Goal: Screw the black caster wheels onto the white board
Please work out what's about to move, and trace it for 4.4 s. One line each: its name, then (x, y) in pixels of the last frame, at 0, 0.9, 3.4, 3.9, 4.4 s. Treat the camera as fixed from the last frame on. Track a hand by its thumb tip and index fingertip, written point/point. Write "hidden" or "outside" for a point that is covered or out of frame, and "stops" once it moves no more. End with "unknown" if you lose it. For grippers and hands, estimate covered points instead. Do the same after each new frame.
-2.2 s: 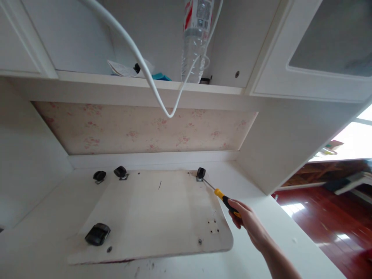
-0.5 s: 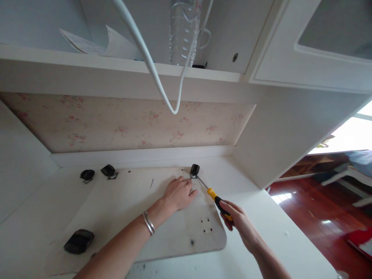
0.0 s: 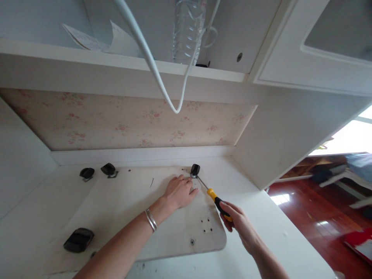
yellow and black screwdriver: (214, 197) (214, 198) hidden hidden (223, 242)
left hand: (198, 190)/(192, 189) (194, 185)/(192, 186) outside/(34, 277) (45, 246)/(52, 250) (45, 245)/(52, 248)

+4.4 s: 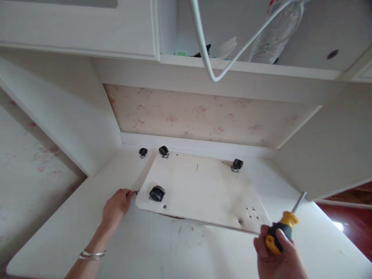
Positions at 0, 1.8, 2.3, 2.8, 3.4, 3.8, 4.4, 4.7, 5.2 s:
yellow and black screwdriver: (287, 222) hidden hidden (243, 222) (286, 171) (267, 161) (258, 158) (257, 157) (255, 156)
small dark screw: (133, 192) (172, 183) (180, 183) (215, 172) (246, 163) (246, 166) hidden hidden hidden
left hand: (130, 192)/(131, 196) (171, 187)/(169, 192) (181, 186)/(178, 198) (206, 201)/(206, 198) (215, 211)/(216, 210) (213, 209)/(212, 209) (212, 210)/(212, 209) stops

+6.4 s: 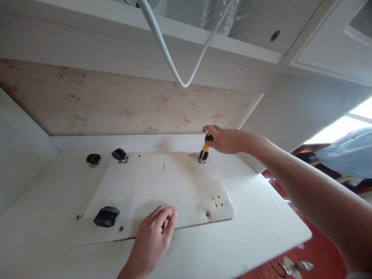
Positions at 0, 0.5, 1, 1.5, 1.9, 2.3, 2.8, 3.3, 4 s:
right hand: (205, 140)/(204, 134) (203, 141)/(209, 135) (210, 143)/(210, 137) (203, 142)/(206, 134) (204, 140)/(204, 134) (204, 142)/(214, 138) (206, 145)/(206, 137) (208, 145)/(210, 140) (209, 148)/(207, 136)

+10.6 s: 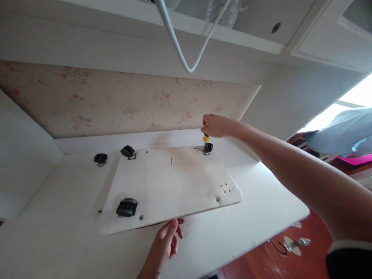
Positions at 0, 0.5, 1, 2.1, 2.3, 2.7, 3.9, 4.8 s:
left hand: (176, 219)/(184, 225) (171, 210)/(185, 222) stops

